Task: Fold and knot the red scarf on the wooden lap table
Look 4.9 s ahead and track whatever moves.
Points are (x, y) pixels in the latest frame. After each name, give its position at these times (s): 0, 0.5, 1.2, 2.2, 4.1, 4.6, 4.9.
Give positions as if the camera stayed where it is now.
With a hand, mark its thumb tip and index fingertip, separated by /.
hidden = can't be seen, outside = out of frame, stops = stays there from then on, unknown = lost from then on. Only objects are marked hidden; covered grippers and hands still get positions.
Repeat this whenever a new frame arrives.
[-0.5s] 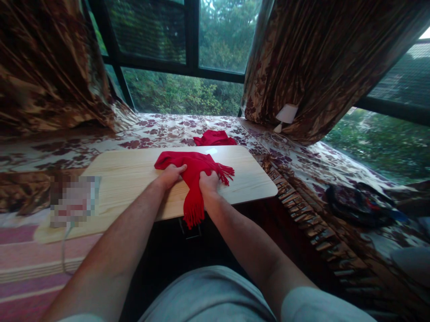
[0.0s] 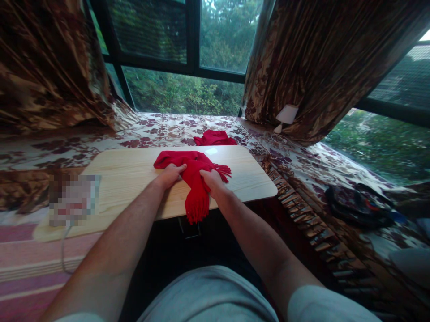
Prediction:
right hand: (198, 173)/(197, 171) (201, 177)/(203, 183) (203, 169)/(196, 168) (200, 180)/(198, 179) (204, 184)/(217, 194) (216, 194)/(214, 197) (201, 197)/(202, 191)

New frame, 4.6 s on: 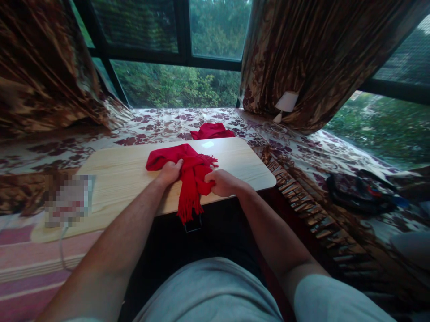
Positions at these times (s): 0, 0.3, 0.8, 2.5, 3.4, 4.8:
red fringed scarf: (191, 168) (191, 168) (192, 169) (195, 176) (193, 176) (201, 171)
left hand: (183, 160)/(180, 172) (185, 161)/(180, 173) (186, 161)/(182, 173) (183, 167)/(183, 163) (161, 157)/(155, 144) (195, 186)/(194, 190)
right hand: (213, 188)/(211, 190) (197, 191)/(199, 185) (212, 195)/(207, 201) (199, 155)/(202, 154) (204, 147)/(201, 145) (202, 205)/(203, 194)

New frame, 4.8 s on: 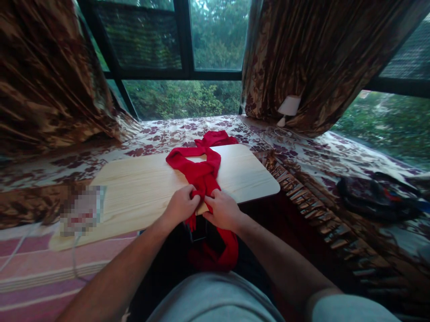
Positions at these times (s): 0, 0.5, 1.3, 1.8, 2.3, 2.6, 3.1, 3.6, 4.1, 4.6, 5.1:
red fringed scarf: (203, 179) (204, 177) (206, 183) (208, 185) (208, 189) (209, 189) (207, 188) (201, 182) stops
left hand: (197, 195)/(196, 198) (207, 191)/(210, 190) (200, 216)/(201, 219) (225, 233)/(225, 230) (221, 245)/(224, 247) (225, 268)/(228, 264) (171, 258)/(178, 260) (163, 197)/(167, 187) (198, 207)/(201, 191) (196, 209)/(197, 204) (185, 207)/(193, 193)
right hand: (204, 213)/(205, 202) (205, 210)/(204, 207) (220, 190)/(220, 186) (222, 215)/(226, 221) (218, 213)/(217, 203) (218, 202)/(221, 192) (223, 198)/(218, 187) (219, 199)/(218, 195) (214, 195)/(202, 188) (217, 192)/(210, 192) (211, 200)/(205, 200)

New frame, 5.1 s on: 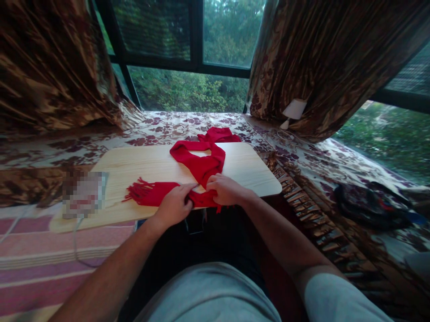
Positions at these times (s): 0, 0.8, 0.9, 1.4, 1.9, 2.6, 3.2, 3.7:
left hand: (189, 200)/(197, 186) (184, 195)/(190, 185) (177, 193)/(183, 183) (156, 180)/(158, 177) (151, 190)/(152, 182) (197, 189)/(193, 175) (190, 154)/(189, 151) (192, 160)/(188, 150)
right hand: (215, 195)/(209, 194) (213, 199)/(212, 195) (214, 196)/(213, 193) (214, 190)/(211, 189) (208, 185)/(207, 184) (194, 185)/(193, 171) (217, 142)/(220, 144) (219, 146)/(218, 147)

